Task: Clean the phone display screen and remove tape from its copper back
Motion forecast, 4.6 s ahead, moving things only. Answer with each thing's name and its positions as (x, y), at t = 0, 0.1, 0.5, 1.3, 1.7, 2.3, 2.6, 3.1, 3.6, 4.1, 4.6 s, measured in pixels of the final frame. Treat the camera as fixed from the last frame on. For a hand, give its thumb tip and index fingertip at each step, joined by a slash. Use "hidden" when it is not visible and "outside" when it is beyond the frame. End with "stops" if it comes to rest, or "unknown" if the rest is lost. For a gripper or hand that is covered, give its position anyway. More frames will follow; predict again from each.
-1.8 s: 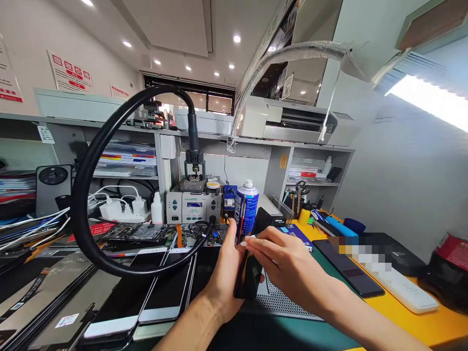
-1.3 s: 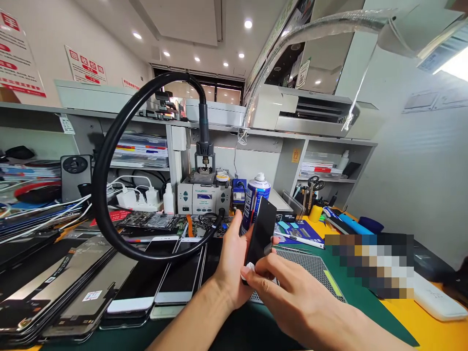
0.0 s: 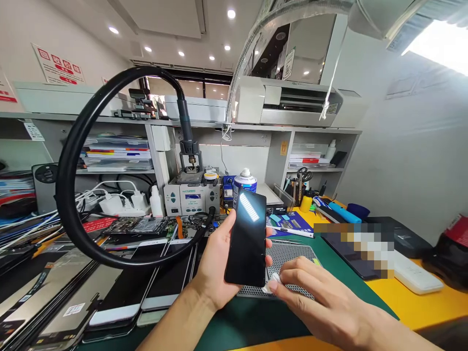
phone display screen with copper back: (247, 239) (249, 238) (247, 236) (240, 233) (246, 236) (253, 237) (260, 246) (269, 255) (271, 256) (272, 262) (269, 260)
white cleaning wipe: (271, 284) (279, 276) (278, 276) (267, 265) (273, 266) (272, 280) (277, 268) (290, 247) (303, 225) (294, 216) (274, 248)
left hand: (238, 210)/(269, 222) (237, 210)/(270, 222) (234, 210)/(268, 223) (226, 212)/(256, 217) (229, 213)/(263, 219) (239, 213)/(268, 221) (252, 221)/(282, 231) (263, 227)/(296, 242) (263, 228)/(295, 258) (263, 225)/(300, 259) (263, 227)/(290, 242)
right hand: (293, 293)/(271, 288) (295, 285)/(277, 280) (282, 270)/(273, 275) (270, 279)/(264, 266) (276, 273)/(267, 261) (274, 274)/(269, 291) (280, 262)/(274, 274) (295, 243)/(288, 256) (309, 222)/(300, 236) (304, 225)/(294, 216) (291, 264)/(270, 249)

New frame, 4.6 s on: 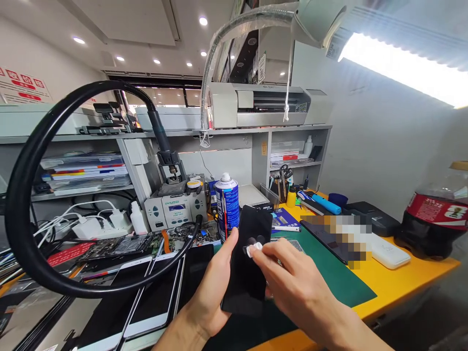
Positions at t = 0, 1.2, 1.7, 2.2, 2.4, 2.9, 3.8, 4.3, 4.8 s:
phone display screen with copper back: (249, 263) (248, 256) (241, 262) (243, 258) (247, 263) (237, 263) (241, 256) stops
white cleaning wipe: (254, 250) (234, 316) (241, 239) (248, 257) (254, 218) (233, 239) (249, 252) (243, 244) (254, 256)
left hand: (241, 230)/(268, 241) (236, 229)/(266, 249) (231, 227)/(256, 238) (234, 225)/(262, 239) (235, 226)/(265, 240) (226, 226)/(257, 235) (234, 226)/(259, 239) (234, 227)/(256, 241) (233, 226)/(263, 237)
right hand: (270, 262)/(250, 252) (248, 311)/(238, 315) (250, 248)/(238, 248) (259, 260)/(250, 262) (260, 220)/(254, 219) (244, 246)/(232, 249) (260, 253)/(253, 257) (252, 252)/(241, 252) (264, 255)/(257, 260)

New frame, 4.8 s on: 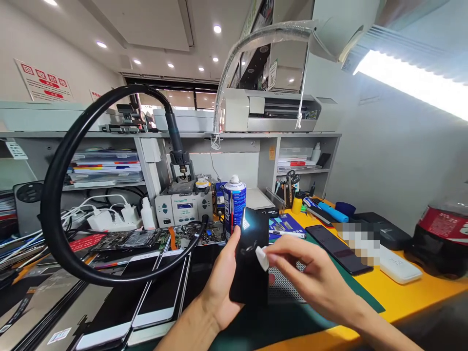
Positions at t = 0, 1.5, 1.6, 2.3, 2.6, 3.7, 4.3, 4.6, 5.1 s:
phone display screen with copper back: (251, 257) (251, 259) (251, 258) (255, 263) (252, 266) (246, 248) (253, 260) stops
white cleaning wipe: (263, 257) (257, 320) (262, 319) (260, 217) (251, 219) (234, 293) (251, 218) (266, 213) (273, 215)
left hand: (242, 227)/(270, 240) (240, 227)/(270, 249) (240, 227)/(270, 248) (242, 231)/(274, 256) (240, 230)/(267, 244) (230, 223)/(258, 243) (242, 228)/(270, 242) (238, 226)/(270, 242) (243, 226)/(272, 240)
right hand: (272, 257)/(265, 261) (271, 320)/(261, 329) (273, 309)/(263, 317) (265, 217)/(259, 217) (258, 221)/(249, 221) (246, 300)/(233, 302) (256, 222)/(249, 223) (270, 216)/(265, 217) (278, 208)/(273, 213)

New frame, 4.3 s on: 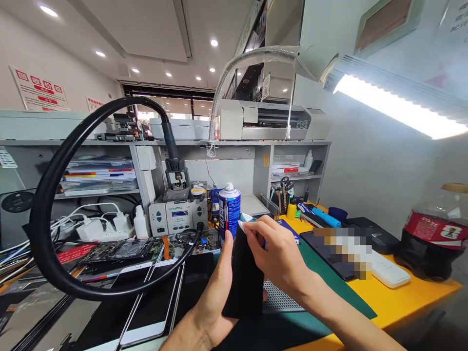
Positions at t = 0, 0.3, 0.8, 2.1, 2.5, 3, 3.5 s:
phone display screen with copper back: (246, 268) (246, 265) (245, 266) (245, 265) (243, 262) (230, 255) (227, 254)
white cleaning wipe: (245, 225) (260, 220) (266, 221) (259, 271) (254, 329) (282, 237) (277, 231)
left hand: (236, 236)/(263, 249) (232, 234)/(264, 250) (237, 234)/(266, 247) (238, 233)/(267, 246) (233, 231)/(260, 241) (220, 228)/(246, 233) (214, 226)/(242, 233)
right hand: (250, 229)/(243, 231) (264, 223)/(259, 225) (271, 215)/(266, 220) (263, 274)/(259, 280) (260, 332)/(256, 341) (285, 229)/(283, 234) (278, 223)/(276, 223)

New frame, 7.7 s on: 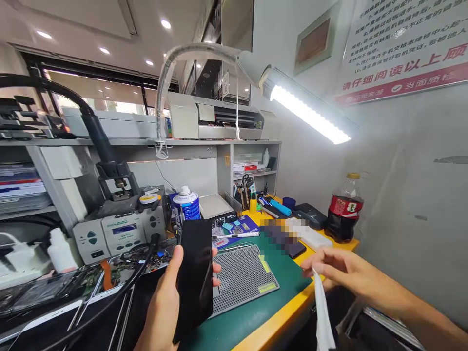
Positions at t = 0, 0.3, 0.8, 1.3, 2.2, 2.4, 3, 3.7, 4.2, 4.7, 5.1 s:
phone display screen with copper back: (195, 276) (191, 274) (191, 273) (191, 273) (194, 273) (195, 271) (194, 271) (193, 266) (211, 253) (226, 242) (238, 233)
white cleaning wipe: (322, 312) (259, 236) (244, 231) (244, 236) (241, 229) (239, 228) (239, 234) (239, 233) (236, 227) hidden hidden
right hand: (316, 263)/(318, 275) (256, 213)/(253, 216) (242, 212)/(241, 210) (240, 229)/(239, 225) (239, 224)/(239, 219) (239, 224)/(239, 219) (240, 233)/(239, 228) (238, 229)/(238, 225) (237, 232)/(236, 226) (236, 218)/(229, 220) (248, 235)/(225, 217)

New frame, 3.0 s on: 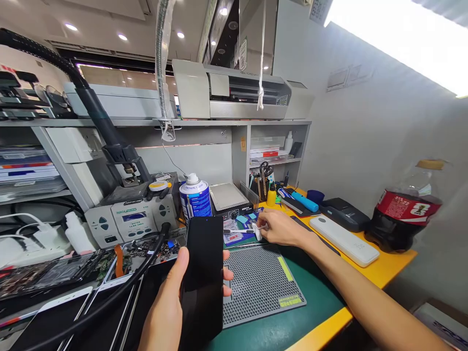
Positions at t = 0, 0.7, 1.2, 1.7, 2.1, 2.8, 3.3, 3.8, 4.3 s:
phone display screen with copper back: (203, 280) (201, 272) (223, 259) (243, 247) (259, 237) (267, 266) (263, 270) (263, 273) (229, 251)
white cleaning wipe: (257, 231) (257, 229) (254, 222) hidden hidden hidden hidden hidden hidden
right hand: (257, 229)/(256, 224) (256, 225)/(256, 220) (254, 229)/(254, 221) (256, 215)/(245, 216) (273, 244)/(241, 214) (283, 216)/(247, 215) (280, 221)/(237, 220) (288, 230)/(241, 220) (250, 228)/(240, 230)

